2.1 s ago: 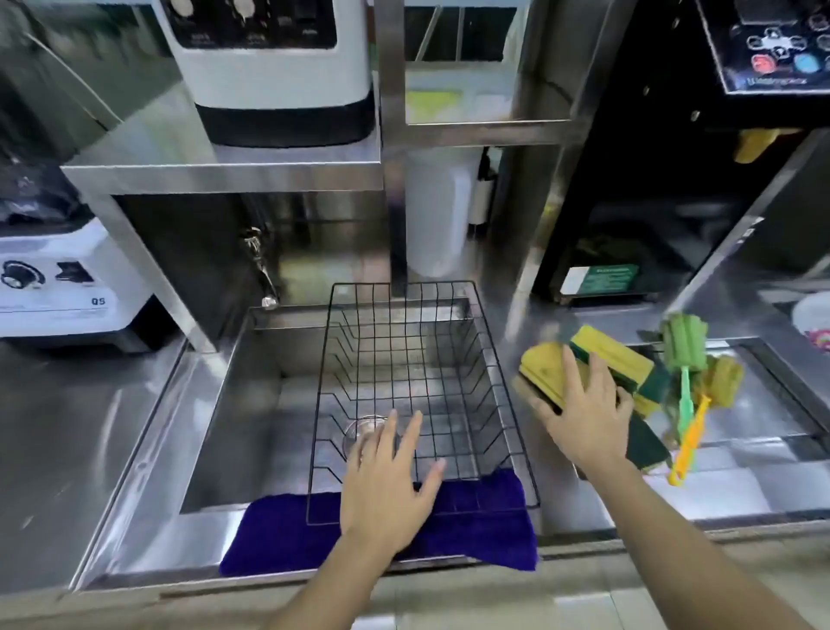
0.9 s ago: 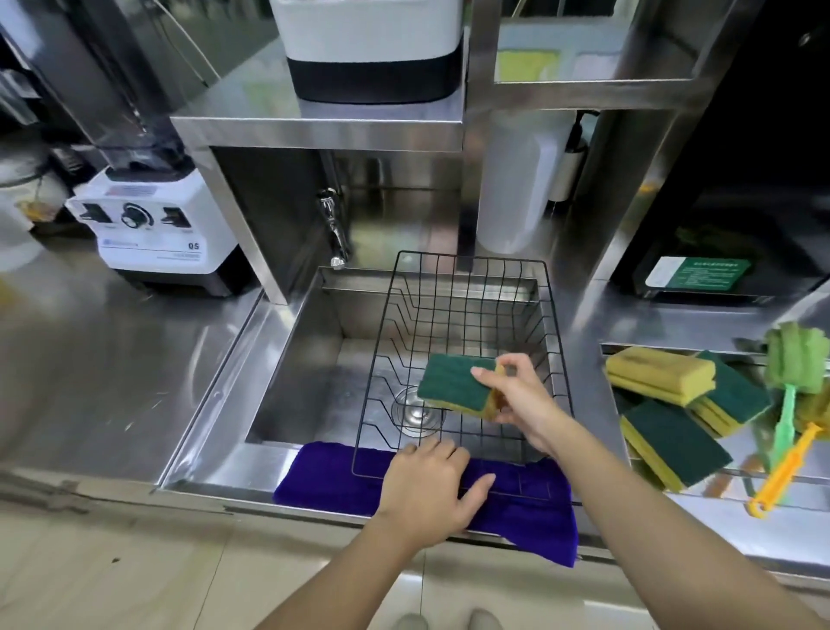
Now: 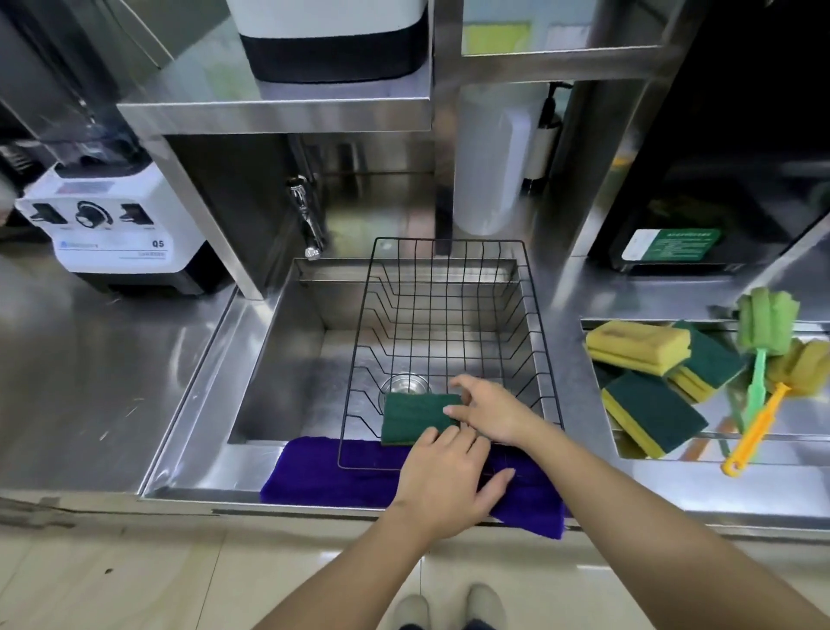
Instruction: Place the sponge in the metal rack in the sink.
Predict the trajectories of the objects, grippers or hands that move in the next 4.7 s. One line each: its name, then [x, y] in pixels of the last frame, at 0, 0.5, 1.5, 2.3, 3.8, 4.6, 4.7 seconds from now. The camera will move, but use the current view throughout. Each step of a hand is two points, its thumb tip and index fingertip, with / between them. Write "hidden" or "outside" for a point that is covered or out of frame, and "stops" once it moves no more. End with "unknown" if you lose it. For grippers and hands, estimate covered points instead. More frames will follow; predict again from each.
dark green and yellow sponge: [652, 413] [652, 413] [514, 322] [414, 369] stops
green and yellow sponge: [638, 347] [638, 347] [638, 347] [638, 347] [664, 443] [509, 272] [474, 279]
left hand: [509, 467]/[481, 457] [586, 464]/[545, 439] [523, 453]/[488, 442] [454, 439]/[425, 448] [584, 470]/[548, 443] [481, 447]/[443, 431] [467, 442]/[431, 423]
right hand: [443, 403]/[442, 384] [633, 383]/[668, 362] [505, 367]/[534, 296] [433, 390]/[411, 362] [654, 414]/[716, 405] [522, 265]/[542, 277] [485, 271]/[505, 277]

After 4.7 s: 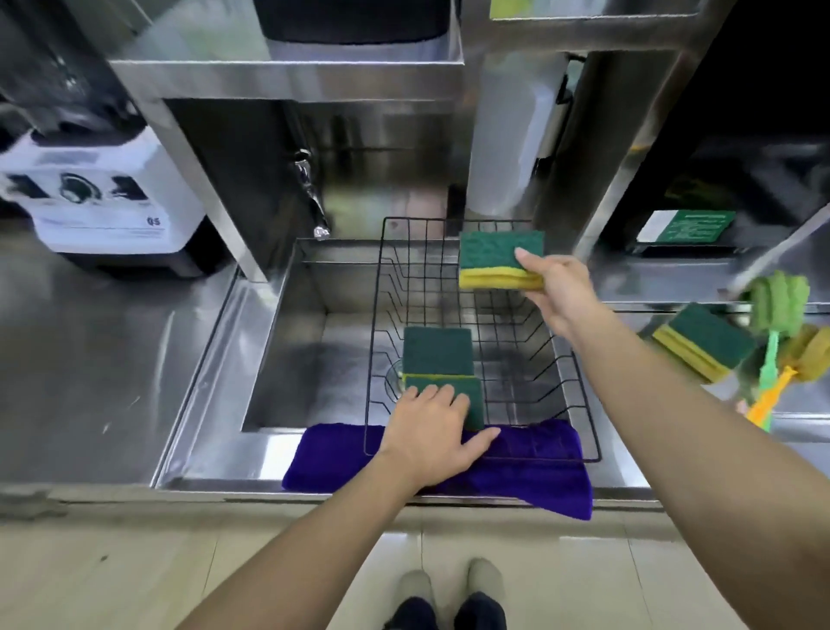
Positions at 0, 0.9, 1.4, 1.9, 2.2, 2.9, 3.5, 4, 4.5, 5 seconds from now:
green and yellow sponge: [501, 260] [433, 307] stops
green and yellow sponge: [703, 342] [703, 342] [703, 342] [686, 327] [680, 331] [658, 261] [461, 256] [432, 269] stops
left hand: [499, 427]/[455, 407] [474, 424]/[436, 423] [586, 466]/[535, 434] [613, 445]/[563, 425] [615, 444]/[565, 426] [579, 439]/[526, 420] [504, 420]/[460, 410] [507, 423]/[463, 416] [508, 421]/[466, 418] [519, 427]/[475, 426]
right hand: [511, 251]/[530, 258] [445, 310]/[467, 308] [553, 295]/[555, 288] [675, 330]/[730, 300] [682, 337]/[751, 323] [673, 256]/[687, 241] [471, 252]/[500, 245] [445, 257]/[456, 250] [444, 275]/[452, 271] [483, 285]/[493, 274]

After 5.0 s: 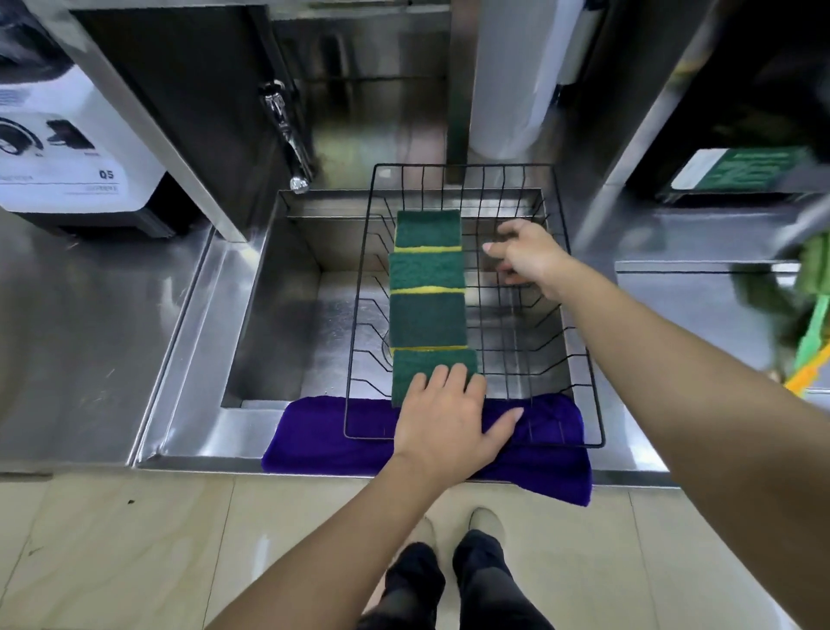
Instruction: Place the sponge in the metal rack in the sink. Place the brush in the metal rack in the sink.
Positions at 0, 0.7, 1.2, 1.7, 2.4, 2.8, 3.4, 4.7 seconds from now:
yellow sponge brush with orange handle: [811, 369] outside outside [731, 222] [486, 298] [484, 303] [500, 308] [500, 308]
green sponge brush: [820, 309] [820, 309] [820, 309] [820, 309] [820, 309] [820, 309] [820, 309] [659, 194]
left hand: [513, 407]/[467, 403] [624, 431]/[570, 399] [624, 430]/[571, 402] [613, 448]/[557, 403] [574, 438]/[541, 398] [586, 439]/[546, 401] [616, 410]/[565, 405] [593, 420]/[541, 404]
right hand: [482, 245]/[495, 231] [806, 360]/outside [802, 378]/[819, 378] [680, 261]/[694, 275] [478, 342]/[491, 346] [478, 353]/[489, 362] [730, 289]/[724, 281] [612, 244]/[626, 253]

